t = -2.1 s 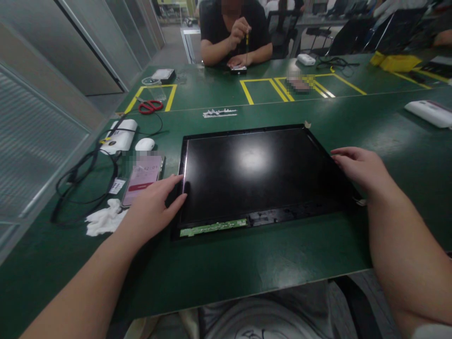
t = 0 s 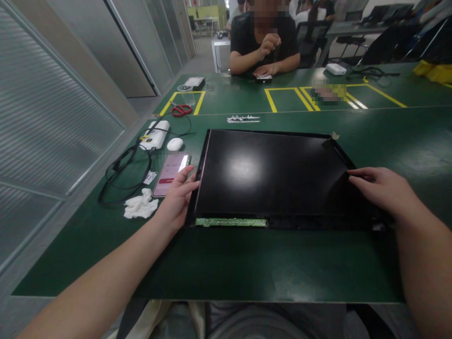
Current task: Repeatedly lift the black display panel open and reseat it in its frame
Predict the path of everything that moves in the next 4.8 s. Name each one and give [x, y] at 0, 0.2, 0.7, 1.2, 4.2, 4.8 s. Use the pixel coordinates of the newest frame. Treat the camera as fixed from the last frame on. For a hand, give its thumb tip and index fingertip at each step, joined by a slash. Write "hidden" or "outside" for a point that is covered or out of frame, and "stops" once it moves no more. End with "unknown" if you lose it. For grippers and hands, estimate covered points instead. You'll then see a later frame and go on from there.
black display panel: [274, 174] [275, 174] [275, 173] [273, 172] [411, 144] [396, 145]
left hand: [202, 183]/[194, 166] [204, 183]/[192, 162] [213, 182]/[213, 170] [212, 185]/[216, 169] [219, 211]/[227, 193] [219, 211]/[229, 198]
right hand: [348, 178]/[345, 176] [349, 177]/[345, 176] [348, 178]/[345, 175] [347, 178]/[344, 175] [425, 162]/[424, 159] [405, 176]/[420, 166]

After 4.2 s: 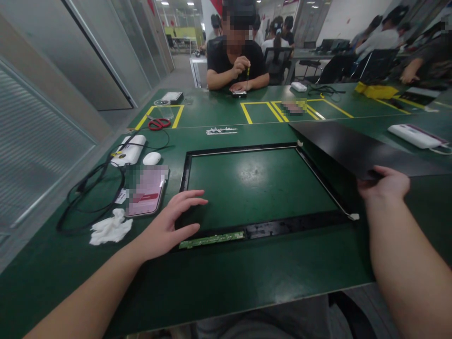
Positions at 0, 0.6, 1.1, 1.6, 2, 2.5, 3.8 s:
black display panel: [357, 148] [347, 149] [346, 134] [277, 159] [240, 180] [230, 183] [241, 183]
left hand: [199, 225]/[207, 205] [200, 224]/[210, 210] [191, 204]/[192, 187] [152, 185]/[174, 169] [151, 191]/[158, 163] [154, 192]/[156, 169] [176, 196]/[176, 179]
right hand: [368, 162]/[368, 160] [357, 174]/[366, 165] [385, 163]/[395, 155] [367, 168]/[365, 163] [332, 172]/[318, 165] [324, 173]/[320, 166] [325, 176]/[322, 171]

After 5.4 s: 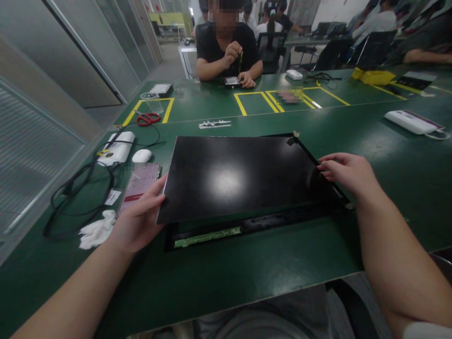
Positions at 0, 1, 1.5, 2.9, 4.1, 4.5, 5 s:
black display panel: [242, 175] [243, 176] [245, 180] stops
left hand: [170, 197]/[174, 177] [175, 197]/[177, 182] [180, 203]/[178, 185] [181, 209]/[182, 182] stops

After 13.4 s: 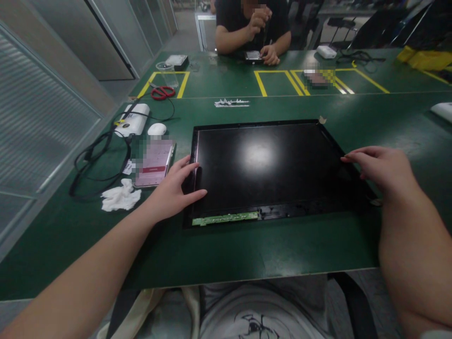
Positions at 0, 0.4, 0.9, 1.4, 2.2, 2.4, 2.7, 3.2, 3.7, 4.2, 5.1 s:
right hand: [346, 158]/[345, 159] [345, 158]/[342, 156] [341, 159]/[343, 157] [342, 159]/[342, 157] [349, 158]/[349, 157] [340, 163]/[344, 164] [348, 166]/[344, 161] [338, 168]/[344, 157] stops

